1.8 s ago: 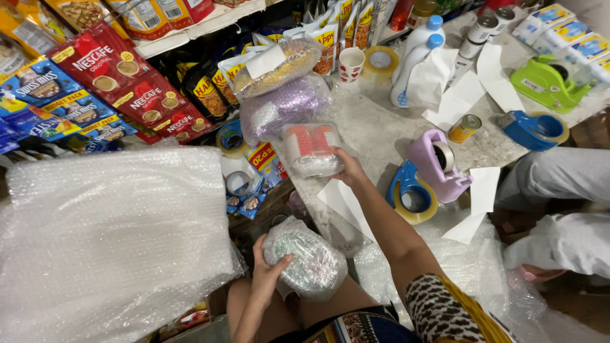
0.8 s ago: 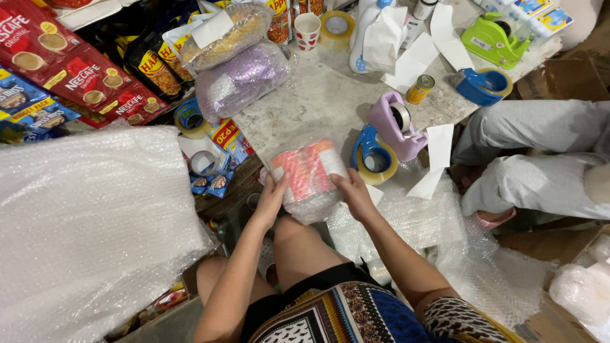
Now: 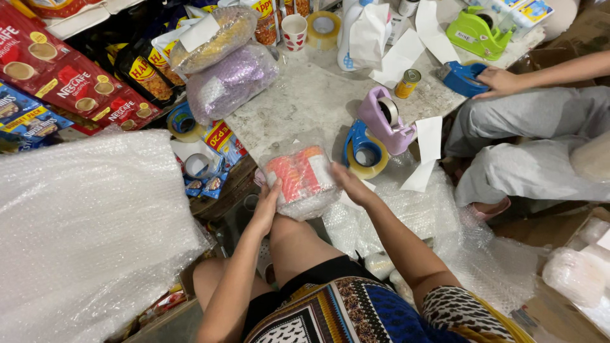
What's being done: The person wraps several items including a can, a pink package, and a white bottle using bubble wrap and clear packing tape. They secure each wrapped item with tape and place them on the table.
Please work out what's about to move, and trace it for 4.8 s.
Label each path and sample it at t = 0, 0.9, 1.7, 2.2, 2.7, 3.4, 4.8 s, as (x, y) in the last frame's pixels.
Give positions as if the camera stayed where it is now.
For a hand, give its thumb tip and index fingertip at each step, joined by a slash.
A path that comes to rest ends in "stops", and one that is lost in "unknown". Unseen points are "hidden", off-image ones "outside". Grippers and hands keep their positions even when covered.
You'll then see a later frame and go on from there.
bubble-wrapped red cans: (300, 175) (288, 179) (287, 178) (287, 178) (287, 178) (287, 178) (277, 175)
bubble-wrapped white-green package: (310, 209) (286, 211) (285, 211) (284, 211) (284, 211) (284, 211) (278, 211)
blue packing tape dispenser: (364, 152) (362, 144) (333, 219) (419, 191) (371, 187) (359, 186) (350, 208)
left hand: (278, 181)/(272, 178) (254, 180)/(260, 183) (277, 207)/(294, 203) (198, 149)/(203, 152) (209, 155)/(195, 149) (247, 175)/(240, 170) (264, 207)/(260, 194)
right hand: (333, 165)/(324, 165) (344, 158)/(357, 148) (365, 204)/(349, 210) (462, 190)/(432, 183) (394, 183)/(383, 178) (377, 182)/(368, 188) (372, 195)/(353, 198)

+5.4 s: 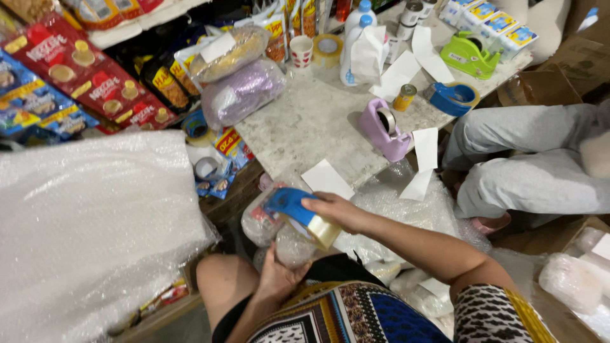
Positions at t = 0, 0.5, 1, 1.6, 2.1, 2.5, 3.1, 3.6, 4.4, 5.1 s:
bubble-wrapped red cans: (261, 217) (259, 216) (261, 218) (269, 201) (272, 204) (265, 184) (300, 253) (290, 241) (282, 211) (295, 224)
bubble-wrapped white-green package: (294, 246) (294, 238) (296, 244) (302, 217) (302, 226) (293, 205) (270, 235) (268, 222) (260, 189) (289, 185)
blue packing tape dispenser: (302, 214) (300, 215) (304, 212) (347, 252) (358, 257) (340, 225) (294, 205) (290, 208) (331, 234) (372, 233)
left hand: (273, 242)/(299, 241) (312, 248)/(274, 217) (304, 254)/(276, 232) (299, 242)/(270, 220) (270, 241)/(243, 208) (262, 218)/(261, 203) (276, 254)/(292, 246) (282, 229)/(238, 200) (262, 221)/(245, 183) (280, 192)/(276, 168)
right hand: (308, 199)/(308, 199) (303, 200)/(305, 202) (306, 186)/(302, 197) (357, 241)/(347, 239) (371, 250)/(361, 252) (360, 210)/(350, 221) (290, 180)/(287, 188) (297, 195)/(298, 193) (347, 229)/(337, 230) (400, 218)/(384, 230)

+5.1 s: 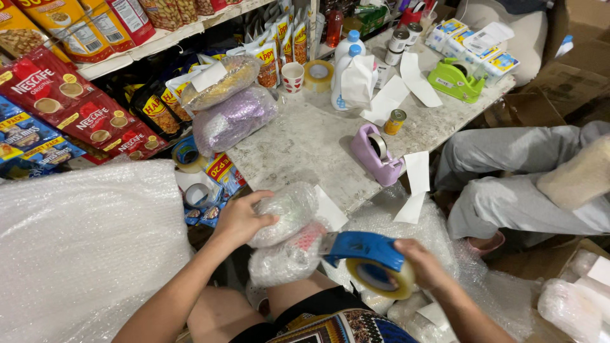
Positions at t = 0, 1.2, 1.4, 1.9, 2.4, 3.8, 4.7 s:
bubble-wrapped red cans: (291, 253) (270, 245) (254, 226) (255, 234) (274, 227) (275, 257) (289, 272)
bubble-wrapped white-green package: (284, 213) (277, 274) (267, 260) (280, 249) (288, 258) (263, 223) (282, 235)
blue packing tape dispenser: (370, 261) hidden outside (310, 293) (331, 289) (310, 317) (346, 190)
left hand: (275, 222)/(270, 197) (289, 260)/(244, 228) (257, 239)/(225, 222) (267, 265)/(236, 222) (278, 260)/(273, 225) (257, 239)/(227, 216) (275, 267)/(249, 229)
right hand: (397, 246)/(382, 258) (296, 203)/(292, 220) (342, 247)/(326, 250) (328, 256)/(325, 258) (344, 256)/(338, 264) (350, 258)/(337, 258) (340, 202)/(351, 193)

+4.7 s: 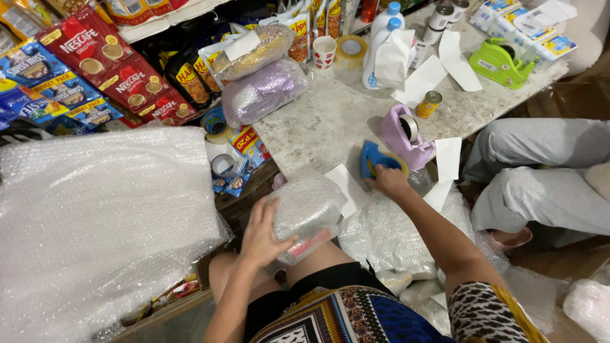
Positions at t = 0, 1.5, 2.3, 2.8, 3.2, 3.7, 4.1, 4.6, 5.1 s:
bubble-wrapped red cans: (309, 244) (309, 245) (317, 236) hidden hidden hidden (331, 204) hidden hidden
bubble-wrapped white-green package: (305, 208) (324, 210) (318, 198) (348, 205) (339, 202) (321, 184) (336, 174) (367, 170) (367, 170)
long white paper slip: (342, 188) (373, 216) (359, 205) (439, 205) (389, 216) (363, 180) (414, 153) (372, 165) (374, 184)
left hand: (296, 237)/(274, 198) (311, 238)/(302, 197) (301, 234)/(287, 198) (340, 231)/(345, 198) (338, 226)/(343, 182) (324, 208)/(307, 165) (333, 186)/(323, 161) (318, 180)/(318, 180) (317, 198)/(315, 200)
right hand: (365, 182)/(377, 174) (345, 197)/(342, 198) (343, 215)/(347, 215) (409, 181)/(405, 178) (375, 183)/(371, 183) (355, 152)/(355, 151) (378, 167)/(374, 166) (337, 201)/(337, 188) (347, 202)/(345, 194)

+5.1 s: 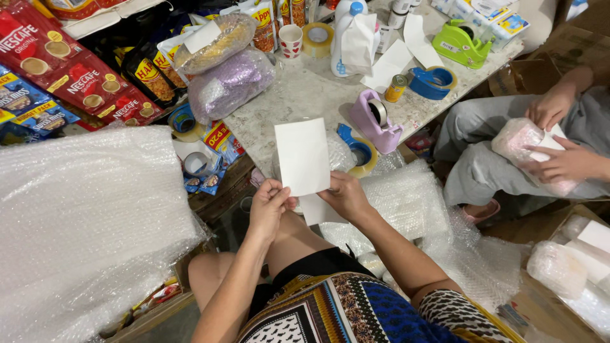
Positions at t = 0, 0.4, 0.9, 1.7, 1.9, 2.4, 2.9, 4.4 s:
long white paper slip: (303, 159) (305, 163) (269, 152) (317, 159) (318, 154) (321, 162) (326, 167) (322, 171)
left hand: (288, 189)/(286, 190) (292, 188)/(291, 192) (267, 184)/(266, 186) (312, 174)/(311, 157) (317, 165)/(316, 143) (324, 148)/(315, 131) (327, 147)/(321, 136) (321, 209)/(322, 188)
right hand: (317, 189)/(314, 181) (321, 195)/(320, 189) (353, 179)/(355, 175) (338, 194)/(340, 191) (340, 192)/(342, 190) (341, 192)/(344, 190) (344, 191)/(344, 187) (351, 185)/(336, 190)

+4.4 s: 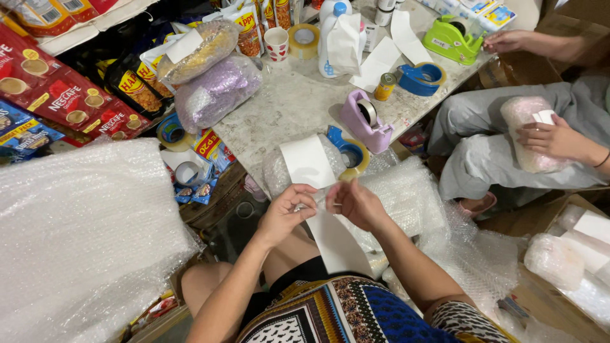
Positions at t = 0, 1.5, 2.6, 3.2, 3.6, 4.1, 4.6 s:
long white paper slip: (313, 176) (306, 185) (313, 167) (309, 153) (308, 158) stops
left hand: (315, 214)/(315, 193) (292, 146)/(291, 144) (302, 170)/(299, 156) (295, 175)/(299, 168) (300, 196)/(304, 186) (298, 185)/(298, 179) (293, 186)/(299, 180)
right hand: (343, 188)/(328, 194) (309, 163)/(300, 156) (327, 163)/(325, 152) (334, 158)/(327, 156) (328, 191)/(315, 179) (373, 150)/(369, 142) (375, 123)/(382, 124)

